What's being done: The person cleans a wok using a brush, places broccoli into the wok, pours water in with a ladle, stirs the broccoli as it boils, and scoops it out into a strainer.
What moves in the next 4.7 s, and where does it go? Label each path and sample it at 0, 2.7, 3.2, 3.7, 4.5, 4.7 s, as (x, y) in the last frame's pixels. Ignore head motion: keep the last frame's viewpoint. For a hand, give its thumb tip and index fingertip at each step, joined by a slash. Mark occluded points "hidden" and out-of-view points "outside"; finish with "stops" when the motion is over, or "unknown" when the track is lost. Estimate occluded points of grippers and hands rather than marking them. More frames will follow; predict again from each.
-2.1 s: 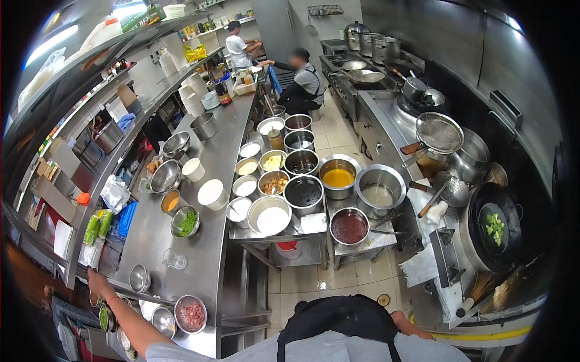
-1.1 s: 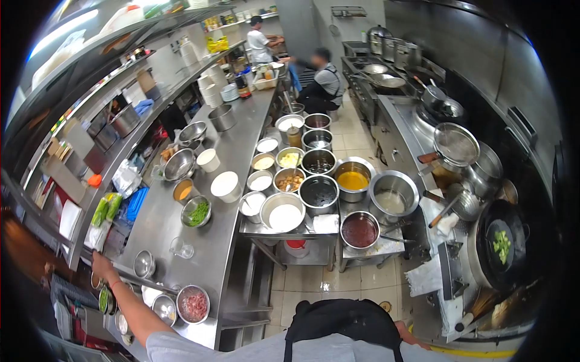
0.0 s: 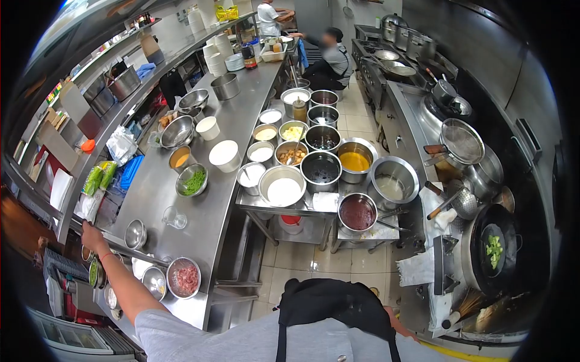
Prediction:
long steel ladle with wooden grip: (449, 200) (449, 200) (449, 200) (449, 200) (460, 199) (489, 193)

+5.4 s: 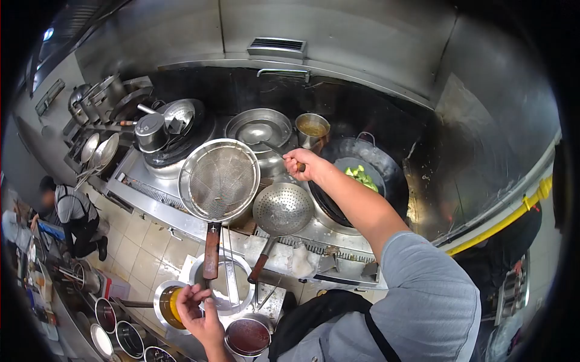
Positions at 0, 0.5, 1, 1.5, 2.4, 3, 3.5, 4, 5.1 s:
long steel ladle with wooden grip: (275, 150) (371, 155) (451, 163) (461, 173) (294, 139) (328, 135) (419, 134) (445, 166) (276, 147)
left hand: (209, 300)/(188, 287) (272, 289)/(255, 270) (339, 277)/(328, 258) (360, 276)/(349, 258) (280, 304)/(268, 290) (287, 299)/(278, 286) (328, 304)/(322, 291) (331, 313)/(329, 306) (245, 308)/(245, 304)
right hand: (284, 156)/(289, 159) (390, 166)/(386, 171) (464, 169)/(459, 174) (473, 191)/(462, 188) (308, 159)/(310, 158) (349, 141)/(343, 147) (437, 138)/(426, 143) (456, 194)/(445, 189) (292, 149)/(298, 152)

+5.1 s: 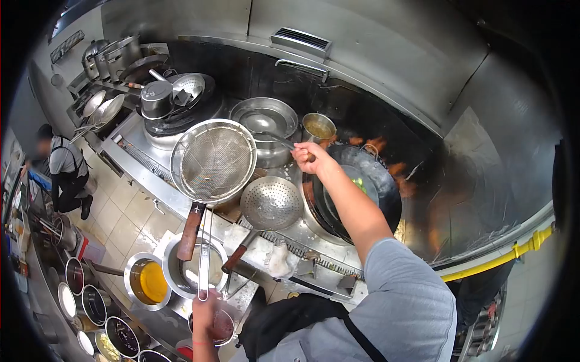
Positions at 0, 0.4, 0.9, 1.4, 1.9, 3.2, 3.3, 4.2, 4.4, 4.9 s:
long steel ladle with wooden grip: (279, 139) (340, 131) (342, 123) (278, 138) (317, 149) (330, 164) (312, 143) (358, 138) (412, 158) (452, 198)
perforated steel skimmer with wooden handle: (270, 205) (271, 203) (260, 193) (262, 205) (260, 201) (266, 205) (266, 205) (271, 207) stops
left hand: (214, 296)/(215, 293) (238, 253)/(252, 255) (262, 266)/(256, 264) (256, 294)/(248, 282) (261, 290)/(254, 280) (263, 281)/(264, 282) (263, 276)/(263, 280) (236, 276)/(224, 269) (241, 287)/(223, 273) (300, 292)/(291, 275)
right hand: (295, 145)/(300, 149) (355, 143)/(361, 147) (357, 159)/(358, 152) (282, 146)/(284, 149) (336, 161)/(339, 165) (351, 203)/(345, 200) (325, 179)/(324, 177) (380, 150)/(370, 155) (429, 169)/(421, 173) (461, 208)/(454, 209)

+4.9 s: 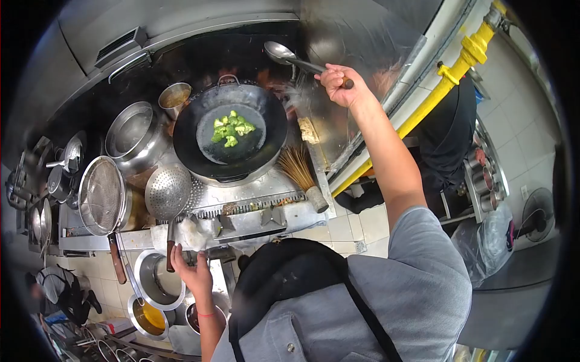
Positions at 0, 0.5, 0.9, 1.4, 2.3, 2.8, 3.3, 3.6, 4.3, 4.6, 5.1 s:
long steel ladle with wooden grip: (306, 65) (309, 83) (218, 110) (168, 182) (149, 141) (159, 131) (118, 78) (129, 90) (177, 187) (158, 210) (166, 212)
perforated steel skimmer with wooden handle: (169, 194) (169, 194) (169, 194) (167, 194) (156, 177) (159, 178) (164, 192) (169, 195) stops
steel swivel faucet spout: (130, 62) (130, 62) (130, 62) (130, 62) (130, 62) (130, 62) (130, 62) (126, 74) (119, 82) stops
left hand: (198, 257)/(179, 247) (210, 262)/(193, 253) (175, 278)/(158, 272) (157, 255)/(169, 254) (162, 226)/(163, 230) (168, 236)/(167, 238) (165, 251)/(165, 253) (160, 254)/(166, 255) (153, 265)/(149, 261) (156, 268)/(150, 264) (177, 262)/(172, 258)
right hand: (328, 68)/(318, 75) (340, 119)/(322, 113) (244, 158)/(239, 147) (171, 226)/(173, 226) (150, 150)/(153, 154) (185, 169)/(181, 152) (119, 96)/(120, 92) (135, 107)/(125, 96) (188, 227)/(183, 207) (178, 260)/(171, 241) (307, 202)/(313, 184)

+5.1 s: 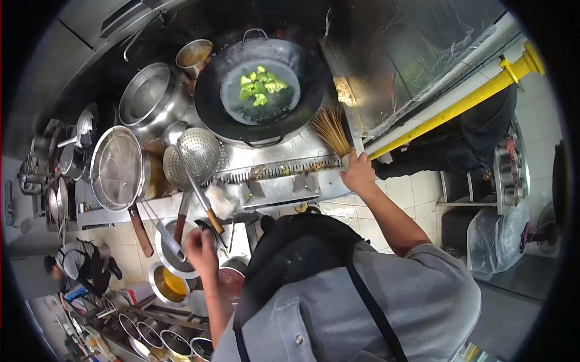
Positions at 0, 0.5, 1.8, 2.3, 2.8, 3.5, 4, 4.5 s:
bamboo wok brush: (341, 142) (318, 159) (338, 131) (348, 154) (342, 128) (340, 148) stops
white cloth: (220, 200) (220, 200) (222, 188) (215, 191) (200, 234) (232, 269) (266, 298) (274, 316)
left hand: (204, 236)/(198, 231) (235, 217)/(228, 207) (230, 197)/(214, 196) (222, 199)/(211, 198) (189, 236)/(203, 216) (226, 267)/(235, 257) (263, 321)/(264, 303) (270, 332)/(266, 318)
right hand: (346, 171)/(353, 151) (347, 169)/(342, 167) (359, 142)/(352, 132) (363, 155)/(359, 145) (359, 150)/(358, 136) (320, 205)/(313, 182) (288, 302)/(268, 296) (281, 321)/(270, 316)

